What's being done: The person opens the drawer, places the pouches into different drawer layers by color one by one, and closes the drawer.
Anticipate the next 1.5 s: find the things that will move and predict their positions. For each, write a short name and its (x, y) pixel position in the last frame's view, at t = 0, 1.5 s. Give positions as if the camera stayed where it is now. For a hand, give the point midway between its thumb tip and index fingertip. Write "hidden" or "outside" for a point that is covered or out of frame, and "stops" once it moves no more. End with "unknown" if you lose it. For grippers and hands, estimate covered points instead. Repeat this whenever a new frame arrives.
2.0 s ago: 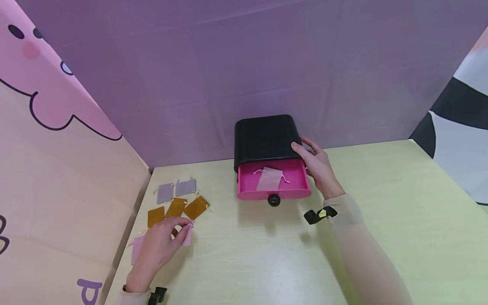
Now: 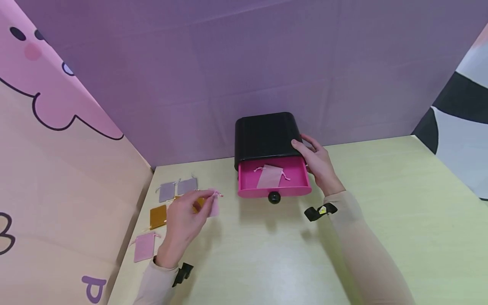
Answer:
pink drawstring pouch: (213, 204) (249, 178)
left hand: (225, 194) (259, 175)

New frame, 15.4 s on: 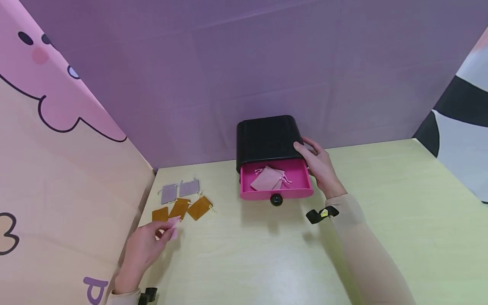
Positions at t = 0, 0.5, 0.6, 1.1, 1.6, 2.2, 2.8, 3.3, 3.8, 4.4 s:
pink drawstring pouch: (174, 228) (178, 225) (178, 224) (182, 222) (187, 219) (190, 218) (194, 214) (201, 211) (207, 210) (216, 204)
left hand: (186, 225) (190, 222) (191, 221) (195, 219) (199, 217) (202, 215) (205, 213) (212, 211) (218, 210) (226, 205)

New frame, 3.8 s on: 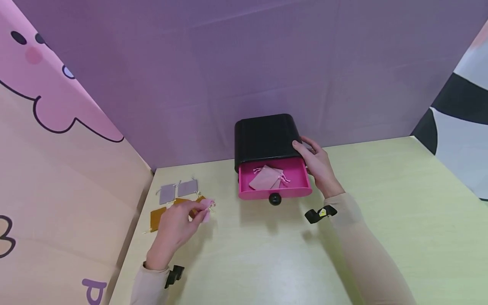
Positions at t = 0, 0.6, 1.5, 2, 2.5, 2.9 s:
pink drawstring pouch: (206, 210) (215, 204) (223, 195) (230, 190) (243, 185) (251, 182)
left hand: (217, 210) (225, 205) (234, 196) (241, 191) (253, 186) (261, 184)

